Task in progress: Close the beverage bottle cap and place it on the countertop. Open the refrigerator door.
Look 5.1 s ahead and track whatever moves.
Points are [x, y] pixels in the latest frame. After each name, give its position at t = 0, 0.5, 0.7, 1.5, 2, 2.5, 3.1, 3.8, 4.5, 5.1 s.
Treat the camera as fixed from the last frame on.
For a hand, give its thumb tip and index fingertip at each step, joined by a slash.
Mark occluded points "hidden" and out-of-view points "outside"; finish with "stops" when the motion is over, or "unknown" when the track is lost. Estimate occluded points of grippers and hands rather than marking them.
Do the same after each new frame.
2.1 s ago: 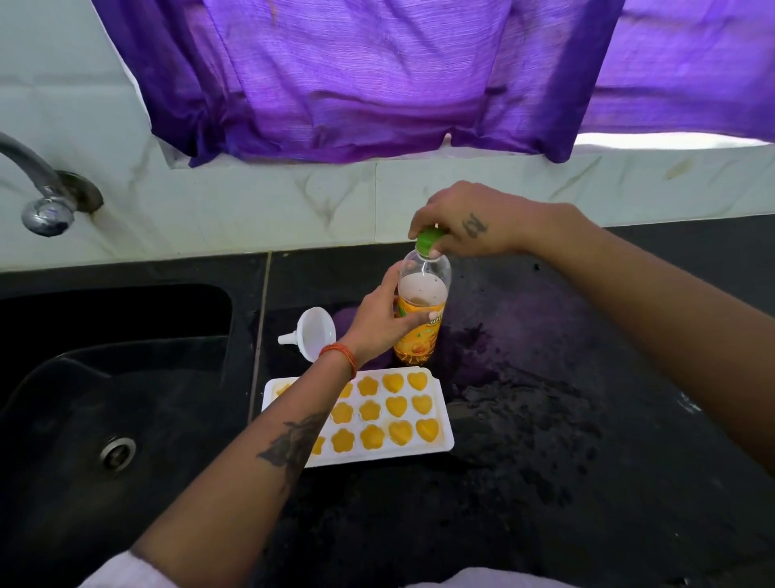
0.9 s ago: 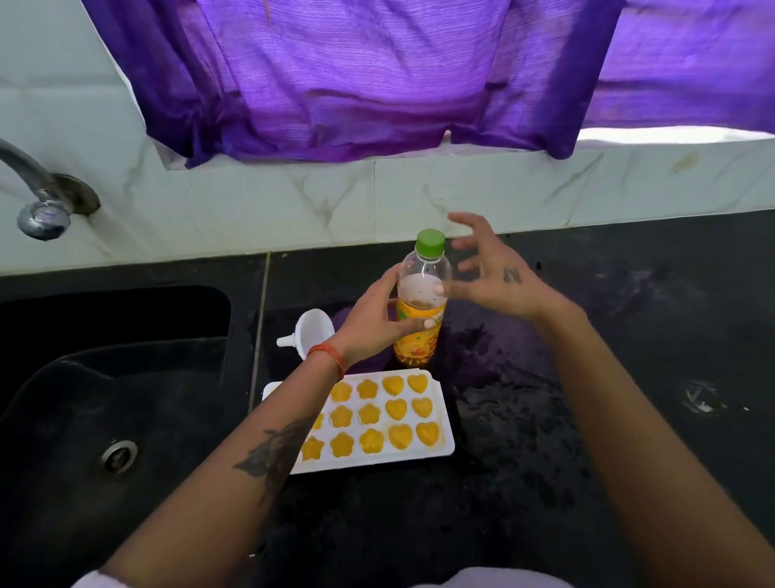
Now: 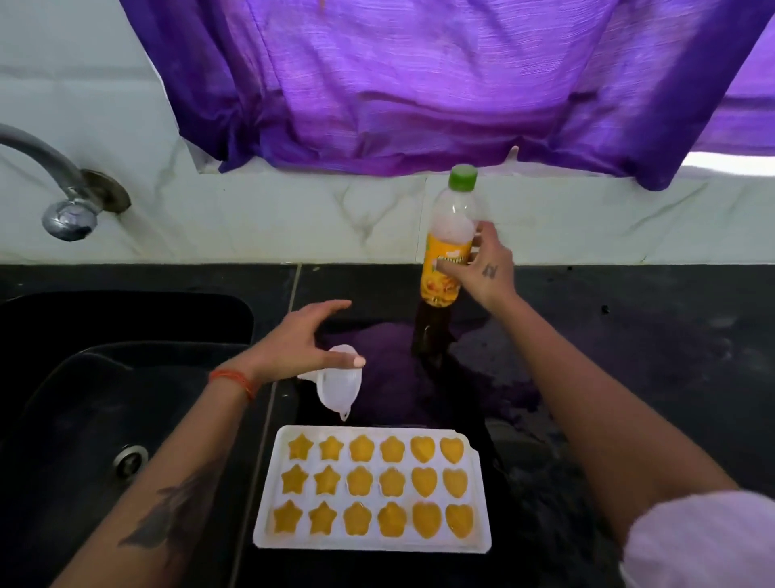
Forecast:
small white funnel: [338, 378] [336, 375] [337, 360] [374, 285] [363, 291] stops
left hand: [362, 360]/[354, 301] [329, 400]/[345, 353] [340, 379]/[347, 339] [376, 302]/[378, 262] [340, 369]/[327, 317] outside unknown
right hand: [434, 263]/[465, 231] [440, 274]/[473, 245] [453, 297]/[486, 272] [467, 361]/[485, 335] [407, 420]/[408, 360] outside unknown

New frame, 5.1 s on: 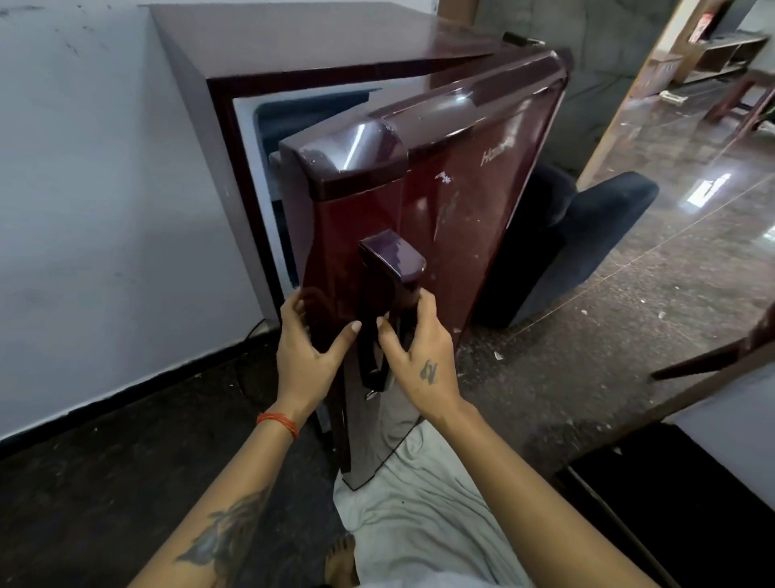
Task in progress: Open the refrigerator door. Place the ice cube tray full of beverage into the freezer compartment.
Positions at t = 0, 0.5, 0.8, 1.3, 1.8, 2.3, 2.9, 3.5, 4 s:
maroon refrigerator door: [418, 261] [468, 282] [537, 290] [540, 271] [564, 256] [579, 258] stops
left hand: [360, 324]/[313, 287] [510, 415]/[472, 375] [609, 400]/[591, 358] [761, 372]/[771, 319] outside outside unknown
right hand: [379, 319]/[395, 297] [560, 435]/[620, 399] [628, 439]/[703, 416] [773, 397]/outside outside outside unknown

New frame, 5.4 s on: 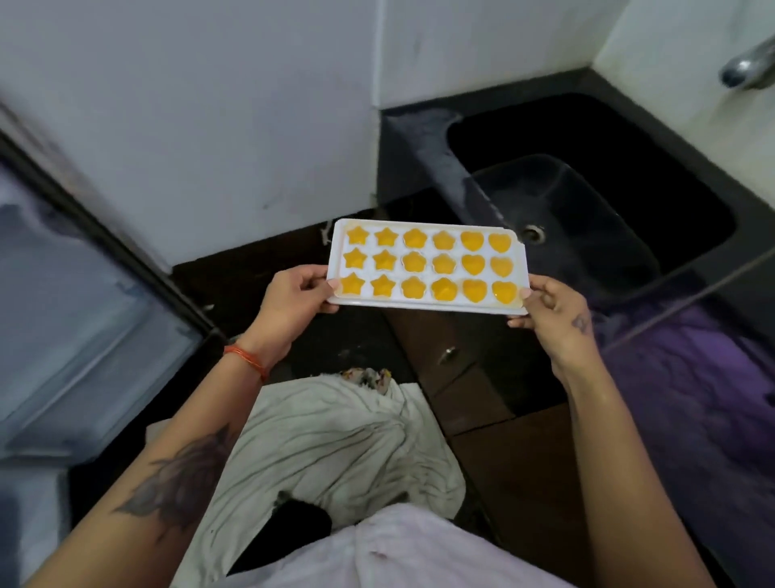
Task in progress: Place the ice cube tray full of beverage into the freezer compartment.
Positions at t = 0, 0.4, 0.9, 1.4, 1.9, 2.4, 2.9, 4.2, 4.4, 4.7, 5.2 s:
white ice cube tray with star and heart molds: [429, 265] [210, 286] outside outside outside hidden hidden hidden hidden hidden hidden
maroon refrigerator door: [67, 327] [67, 327] [67, 327] [67, 327] [67, 327] [67, 327] [67, 327] [67, 327] [67, 327] [67, 327] outside
left hand: [333, 282]/[337, 271] [105, 340]/[116, 326] outside outside unknown
right hand: [524, 289]/[519, 275] [314, 276]/[311, 264] [25, 302]/[19, 293] outside outside outside unknown

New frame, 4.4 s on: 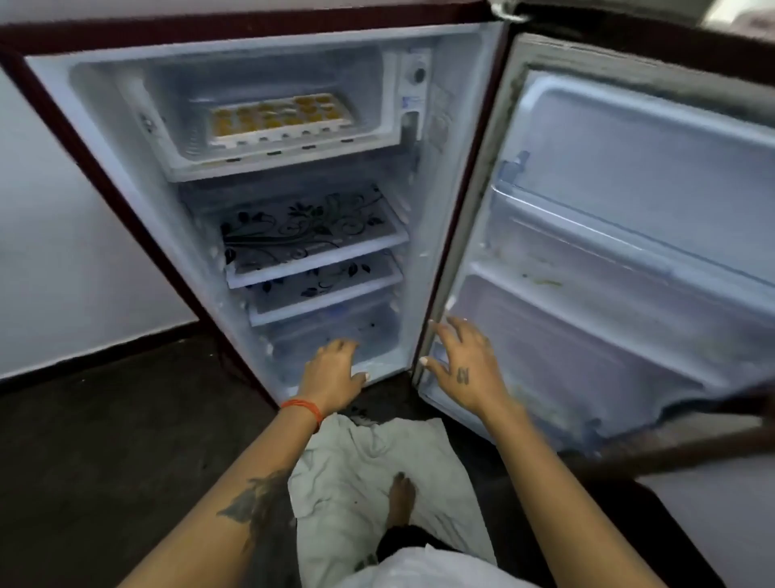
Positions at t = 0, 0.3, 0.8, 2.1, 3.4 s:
maroon refrigerator door: [599, 261] [599, 261] [644, 277] [435, 350] [334, 218]
left hand: [367, 371]/[357, 339] [466, 403]/[465, 363] [648, 375]/[685, 293] [304, 527]/[305, 420] [160, 279]/[135, 251]
right hand: [423, 354]/[434, 318] [643, 354]/[681, 312] [769, 336]/outside outside/[561, 557] [160, 310]/[195, 289]

